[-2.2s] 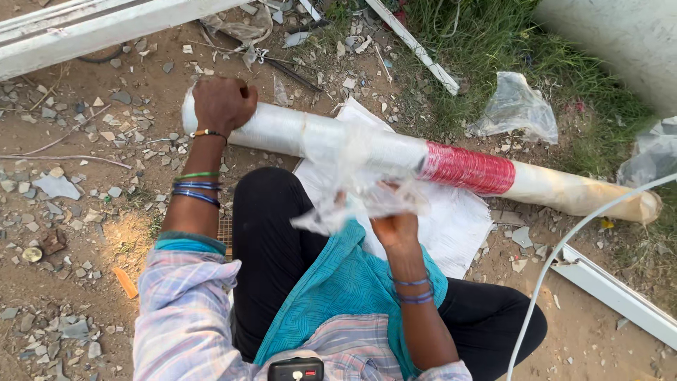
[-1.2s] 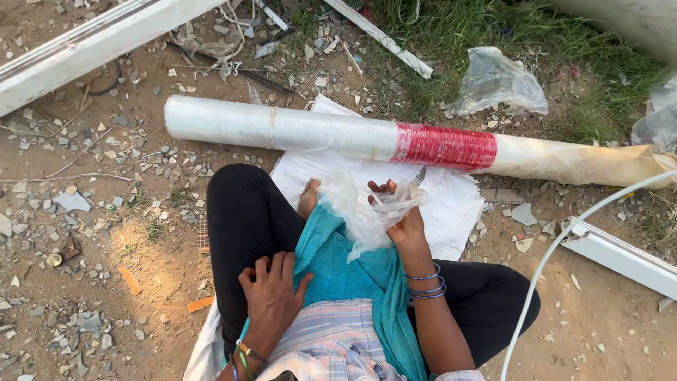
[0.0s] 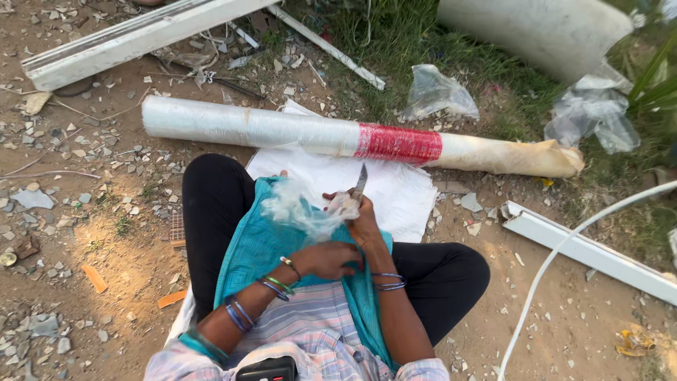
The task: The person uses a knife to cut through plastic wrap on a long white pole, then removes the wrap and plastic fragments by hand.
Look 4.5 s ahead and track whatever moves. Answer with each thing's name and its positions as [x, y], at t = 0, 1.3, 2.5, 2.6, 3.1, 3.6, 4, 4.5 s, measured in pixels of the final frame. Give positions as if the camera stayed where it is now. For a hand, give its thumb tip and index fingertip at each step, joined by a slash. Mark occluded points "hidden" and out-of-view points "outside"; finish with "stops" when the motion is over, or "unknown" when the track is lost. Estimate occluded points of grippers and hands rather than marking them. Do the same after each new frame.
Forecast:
long white wrapped pole with red band: [357, 140] [357, 140] [350, 124] [346, 129] [360, 140] [361, 134] [378, 150] [373, 158]
knife with wooden handle: [359, 188] [358, 192] [332, 132] [338, 130] [348, 161] [353, 163] [365, 163] [369, 164]
crumpled clear plastic wrap: [307, 208] [326, 190] [233, 102] [231, 104] [208, 94] [241, 107] stops
left hand: [351, 271]/[355, 266] [381, 223]/[372, 184] [287, 100]/[287, 131] [280, 97]/[280, 128] [271, 104]/[251, 124] [325, 128]/[320, 115] [289, 151]/[272, 149] [292, 150]/[274, 153]
right hand: [349, 192]/[341, 196] [348, 193]/[347, 183] [323, 142]/[336, 136] [328, 137]/[338, 134] [325, 147]/[333, 135] [331, 143]/[338, 136] [361, 133]/[366, 134] [365, 133]/[368, 132]

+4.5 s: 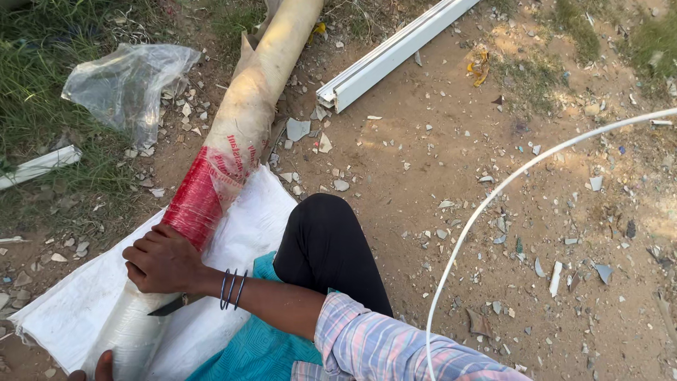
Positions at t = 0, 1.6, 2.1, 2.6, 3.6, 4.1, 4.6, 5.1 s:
long white wrapped pole with red band: [178, 241] [179, 236] [160, 279] stops
knife with wooden handle: [182, 301] [191, 321] [191, 321] [190, 316] [126, 338] outside outside outside
right hand: [129, 265]/[132, 259] [131, 262]/[140, 251] [176, 300]/[182, 292] [201, 303]/[200, 279] [183, 320]/[178, 307] [145, 376]/[141, 351] [135, 372]/[117, 361] [106, 377]/[126, 362]

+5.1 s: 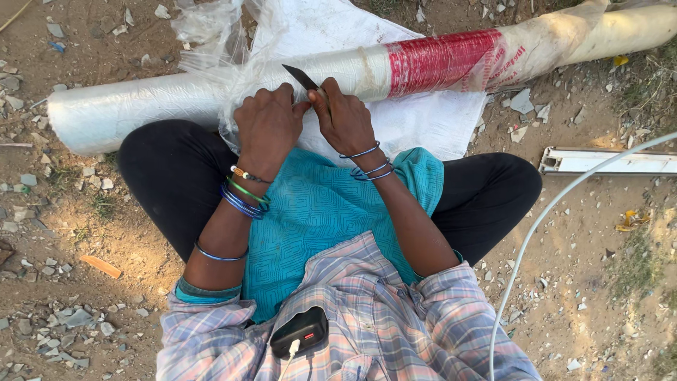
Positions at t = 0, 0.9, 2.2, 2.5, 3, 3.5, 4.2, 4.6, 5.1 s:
long white wrapped pole with red band: [386, 71] [386, 71] [386, 71] [386, 71] [386, 71] [379, 58] [383, 68] [362, 73] [357, 63]
knife with wooden handle: [315, 89] [345, 112] [340, 106] [350, 138] [347, 133] [365, 83] [391, 70] [354, 53] [349, 58]
crumpled clear plastic wrap: [220, 55] [220, 55] [220, 55] [220, 55] [220, 55] [220, 55] [220, 55] [75, 103] outside
left hand: [307, 104]/[288, 101] [286, 108]/[281, 117] [290, 122]/[287, 125] [287, 122]/[289, 124] [286, 127]/[284, 134] [288, 119]/[278, 97] [293, 111]/[284, 104] [113, 170]/[70, 179] outside
right hand: [314, 91]/[324, 96] [340, 115]/[349, 118] [328, 112]/[326, 90] [341, 139]/[333, 121] [338, 132]/[329, 113] [353, 76]/[362, 63] [357, 73]/[366, 63] [335, 70]/[340, 51] [337, 67]/[341, 55]

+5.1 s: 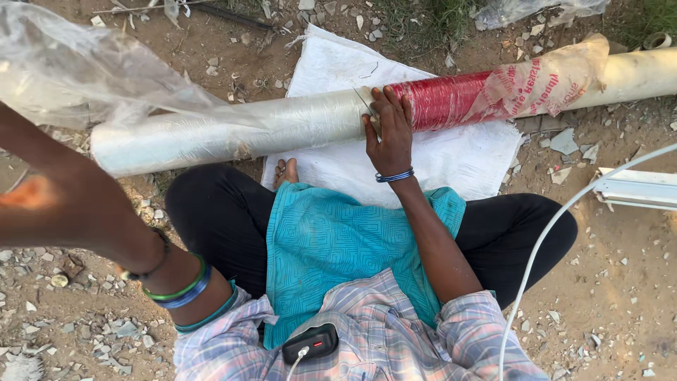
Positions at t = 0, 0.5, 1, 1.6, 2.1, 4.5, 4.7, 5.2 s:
long white wrapped pole with red band: [386, 110] [383, 104] [403, 112] [406, 99] [384, 94] [460, 112] [509, 115] [463, 112]
knife with wooden handle: [373, 111] [366, 108] [375, 128] [368, 11] [350, 23] [507, 159] outside outside
crumpled clear plastic wrap: [90, 74] [205, 72] [205, 72] [154, 56] [83, 37] [412, 100] [520, 238] [558, 125]
left hand: [23, 84]/[25, 105] [295, 152]/[298, 92] [324, 152]/[308, 131] [282, 164]/[287, 155] [179, 103]/[139, 90] [427, 202]/[456, 67] [423, 215]/[415, 135] [458, 175]/[443, 83]
right hand: [367, 115]/[371, 105] [361, 111]/[369, 87] [368, 131]/[379, 113] [361, 22]/[374, 9] [339, 35]/[349, 29] [473, 170]/[461, 163] outside outside

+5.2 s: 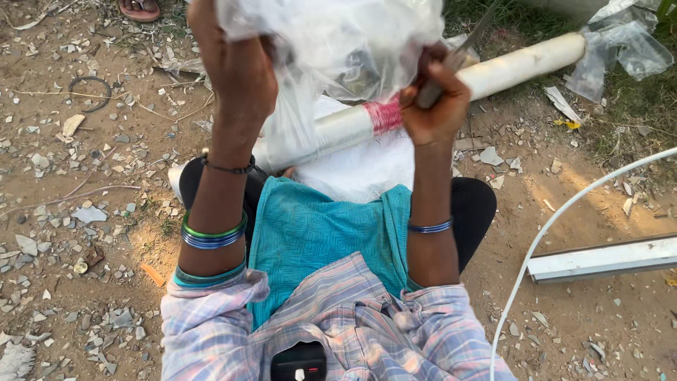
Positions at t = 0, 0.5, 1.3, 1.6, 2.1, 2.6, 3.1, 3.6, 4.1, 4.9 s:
knife with wooden handle: [455, 58] [334, 129] [462, 86] [303, 140] [332, 85] [352, 103] [341, 100] [278, 136] [325, 77] [316, 151]
crumpled clear plastic wrap: [333, 48] [285, 56] [325, 99] [208, 42] [258, 98] [225, 109] [213, 100] [209, 135] [210, 124] [210, 124]
left hand: [246, 17]/outside outside [221, 88]/[248, 72] [144, 47]/[163, 18] [299, 137]/[291, 97] [263, 96]/[267, 104] [259, 116]/[241, 101] [205, 188]/[191, 169] [304, 167]/[298, 134] [292, 145]/[289, 143]
right hand: [420, 65]/[424, 58] [314, 150]/[314, 142] [402, 93]/[411, 88] [282, 142]/[287, 154] [299, 90]/[306, 99] [345, 102]/[347, 99] [324, 111]/[322, 94] [271, 153]/[256, 130] [302, 94]/[309, 92] [313, 156]/[317, 144]

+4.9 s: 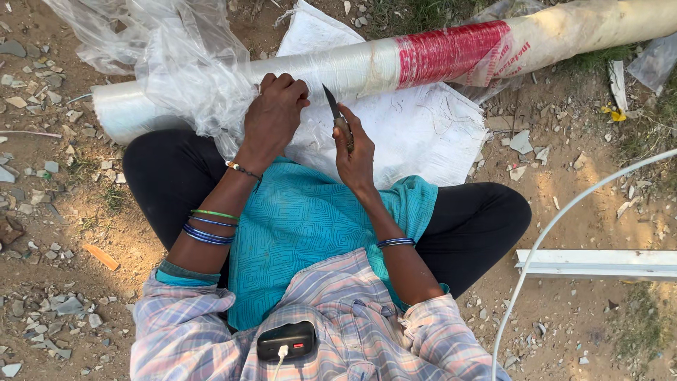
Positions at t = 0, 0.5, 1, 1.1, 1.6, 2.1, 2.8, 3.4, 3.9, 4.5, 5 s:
long white wrapped pole with red band: [396, 62] [396, 62] [396, 62] [396, 62] [396, 62] [396, 62] [396, 62] [401, 72] [399, 86] [406, 84] [405, 89]
knife with wooden handle: [340, 120] [331, 122] [332, 122] [331, 122] [339, 116] [340, 116] [342, 137] [351, 104] [356, 78] [362, 86] [337, 122]
left hand: [306, 102]/[303, 98] [311, 110]/[306, 90] [308, 101]/[306, 96] [309, 100]/[306, 95] [311, 101]/[309, 97] [313, 105]/[309, 101] [317, 116]/[314, 102] [306, 114]/[316, 113] [289, 106]/[297, 106] [312, 115]/[306, 105] [314, 117]/[307, 112]
right hand: [335, 127]/[341, 107] [327, 128]/[332, 103] [327, 129]/[331, 104] [326, 130]/[331, 106] [335, 128]/[341, 104] [336, 127]/[340, 105] [337, 142]/[344, 119] [344, 117]/[354, 102] [345, 88]/[355, 68] [351, 99]/[360, 81] [334, 128]/[337, 104]

